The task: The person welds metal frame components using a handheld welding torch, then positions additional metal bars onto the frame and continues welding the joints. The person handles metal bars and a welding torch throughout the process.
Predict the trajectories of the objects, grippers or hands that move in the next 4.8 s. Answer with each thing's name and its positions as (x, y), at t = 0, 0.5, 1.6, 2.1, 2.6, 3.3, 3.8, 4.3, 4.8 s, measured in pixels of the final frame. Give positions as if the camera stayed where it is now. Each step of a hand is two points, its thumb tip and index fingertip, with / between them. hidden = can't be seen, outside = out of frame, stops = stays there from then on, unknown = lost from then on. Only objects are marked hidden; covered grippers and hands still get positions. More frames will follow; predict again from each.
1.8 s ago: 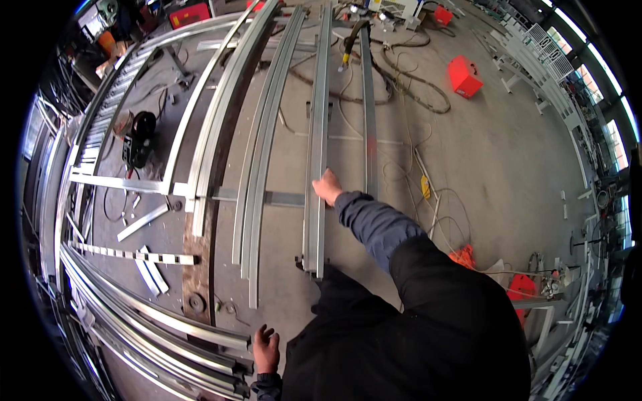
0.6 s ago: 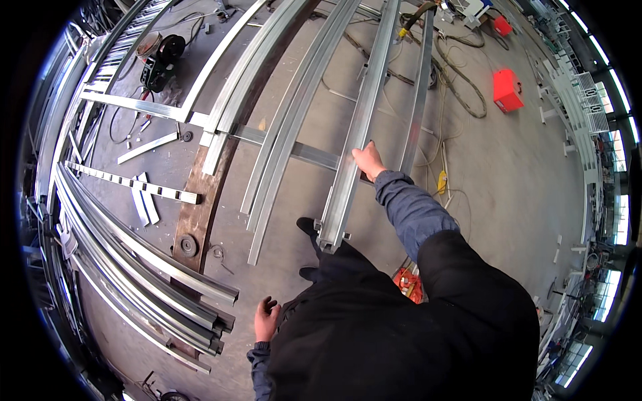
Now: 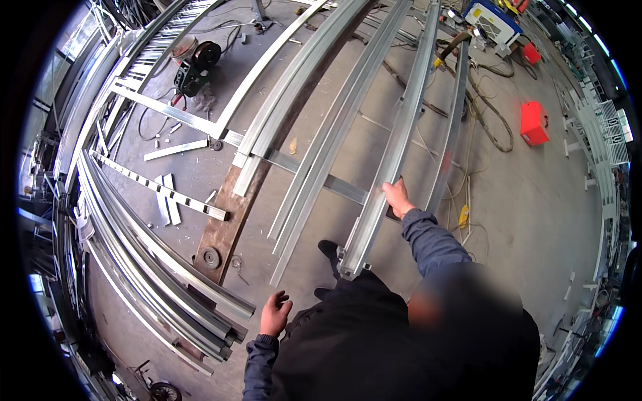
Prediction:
long steel channel with small side brackets: (400, 145) (407, 126) (416, 106) (415, 108) (412, 109) (410, 109) (407, 108) (417, 110) (417, 110)
long thin steel strip: (287, 94) (287, 94) (347, 52) (355, 79) (355, 80) (348, 77) (345, 81) (360, 81) (341, 117)
left hand: (289, 301)/(283, 292) (264, 206)/(253, 190) (289, 191)/(282, 165) (308, 252)/(298, 225) (306, 253)/(297, 227) (296, 253)/(285, 227) (298, 253)/(286, 227) (312, 265)/(302, 237) (287, 319)/(279, 305)
right hand: (384, 184)/(388, 178) (386, 189)/(388, 178) (379, 183)/(400, 173) (388, 154)/(406, 135) (386, 154)/(391, 142) (394, 141)/(396, 133) (394, 140)/(396, 135) (351, 119)/(355, 117) (302, 191)/(304, 193)

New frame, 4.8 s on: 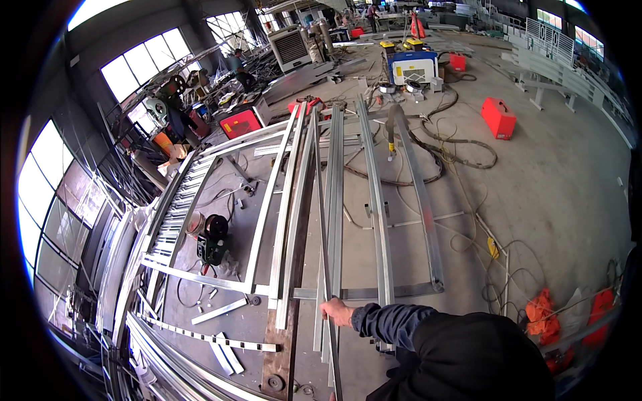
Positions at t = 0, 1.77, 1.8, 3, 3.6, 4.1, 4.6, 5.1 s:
long thin steel strip: (324, 246) (382, 219) (381, 218) (380, 210) (380, 210) hidden hidden hidden
long galvanized steel bar: (339, 221) (339, 221) (339, 221) (339, 221) (353, 226) (375, 210) stops
left hand: outside/(339, 398) (377, 362)/(360, 351) (380, 364)/(362, 354) (348, 376)/(329, 370) (365, 381)/(357, 381) (387, 359)/(381, 361) (395, 351)/(379, 346) (393, 342)/(379, 334)
right hand: (322, 308)/(324, 309) (373, 251)/(372, 231) (373, 251)/(372, 233) (357, 280)/(357, 268) (347, 262)/(355, 258) (368, 239)/(377, 233) (368, 228)/(383, 212) (370, 233)/(384, 214)

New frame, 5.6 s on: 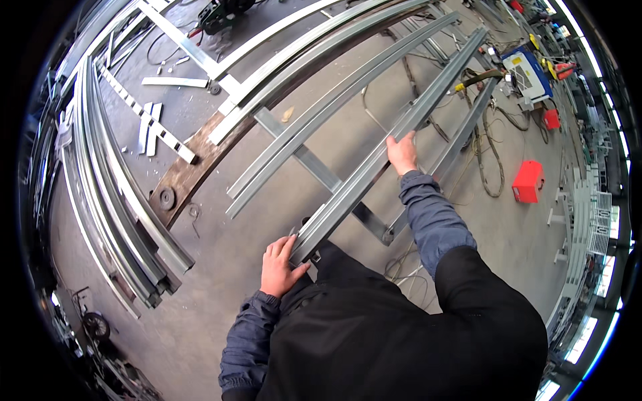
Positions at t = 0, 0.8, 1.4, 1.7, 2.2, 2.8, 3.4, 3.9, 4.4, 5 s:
long steel channel with small side brackets: (403, 124) (398, 130) (401, 131) (401, 131) (398, 129) (399, 135) (387, 136) (394, 131) (405, 130) (427, 64)
long galvanized steel bar: (407, 128) (397, 136) (398, 139) (397, 139) (394, 137) (394, 147) (377, 150) (390, 144) (409, 145) (429, 69)
left hand: (307, 265)/(293, 236) (307, 263)/(287, 233) (306, 252)/(290, 237) (307, 252)/(294, 237) (309, 271)/(284, 245) (305, 263)/(288, 244) (304, 264)/(282, 241) (306, 264)/(287, 241) (308, 266)/(283, 238) (318, 293)/(311, 278)
right hand: (390, 136)/(416, 133) (396, 132)/(417, 128) (398, 139)/(410, 128) (396, 142)/(408, 129) (394, 145)/(408, 130) (400, 144)/(401, 154) (370, 159)/(372, 143) (349, 183)/(350, 177) (348, 192)/(350, 175) (381, 283)/(377, 285)

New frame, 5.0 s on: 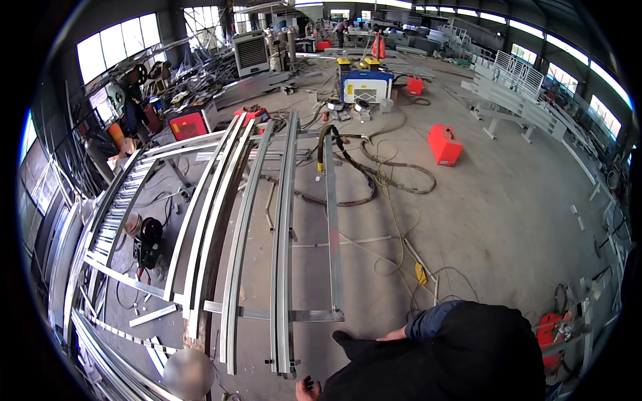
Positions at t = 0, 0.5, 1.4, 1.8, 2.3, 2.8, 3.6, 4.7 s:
long steel channel with small side brackets: (281, 231) (281, 231) (281, 231) (281, 231) (281, 231) (281, 231) (281, 231) (285, 204)
long galvanized steel bar: (286, 231) (286, 231) (286, 231) (286, 231) (286, 231) (286, 231) (286, 231) (290, 204)
left hand: (318, 381)/(307, 375) (300, 354)/(278, 347) (297, 219)/(283, 210) (298, 198)/(284, 190) (296, 184)/(293, 188) (301, 189)/(283, 188) (304, 155)/(289, 154) (303, 135)/(291, 133)
right hand: (374, 340)/(383, 343) (406, 293)/(409, 298) (378, 197)/(378, 203) (423, 196)/(424, 203) (382, 174)/(385, 177) (340, 117)/(339, 121) (302, 112)/(303, 114) (292, 115)/(294, 118)

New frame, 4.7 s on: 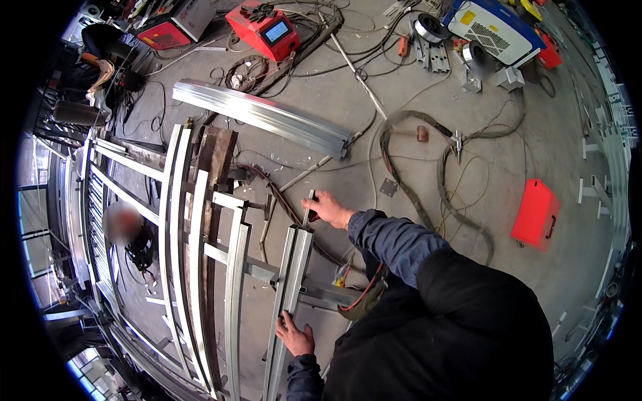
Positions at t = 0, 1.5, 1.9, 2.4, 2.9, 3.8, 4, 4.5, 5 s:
long steel channel with small side brackets: (274, 361) (272, 356) (272, 356) (272, 356) (272, 356) (284, 354) (283, 352) (288, 350) (288, 341)
long galvanized steel bar: (280, 361) (277, 356) (277, 356) (277, 356) (277, 356) (289, 353) (289, 351) (294, 349) (294, 340)
left hand: (307, 328)/(284, 312) (328, 377)/(313, 376) (353, 398)/(347, 399) outside outside outside outside outside outside
right hand: (302, 199)/(308, 205) (291, 353)/(275, 350) (292, 350)/(275, 346) (287, 381)/(271, 382) (270, 400)/(260, 396) outside/(267, 398) stops

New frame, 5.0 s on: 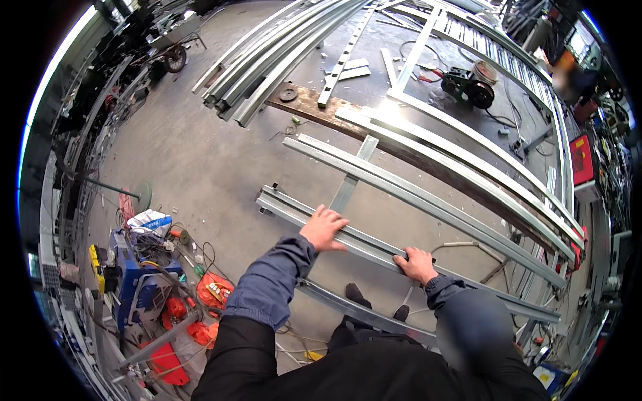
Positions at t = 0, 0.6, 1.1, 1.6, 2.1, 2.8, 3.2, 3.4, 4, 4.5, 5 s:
long steel channel with small side brackets: (383, 253) (443, 252) (443, 252) (443, 252) (438, 252) (415, 265) (414, 262) (416, 258) (416, 251) (414, 256) (413, 258)
long galvanized steel bar: (381, 260) (439, 258) (439, 258) (439, 258) (434, 257) (408, 272) (408, 269) (409, 265) (409, 258) (407, 263) (405, 265)
T-shaped steel hammer: hidden hidden hidden hidden (565, 301) (567, 299) (561, 318) (555, 345) (546, 351) (559, 340) (563, 332)
left hand: (344, 247)/(346, 219) (347, 255)/(357, 223) (458, 331)/(465, 313) (523, 324)/(539, 310) (523, 318)/(536, 299) (520, 316)/(532, 301) stops
right hand: (396, 258)/(405, 253) (404, 305)/(411, 289) (489, 361)/(485, 359) (509, 371)/(505, 370) (532, 357)/(530, 356) (555, 298)/(555, 292) (548, 322)/(548, 318) (546, 343)/(545, 339) (537, 350)/(532, 351) (551, 337)/(545, 341) (556, 328)/(550, 331)

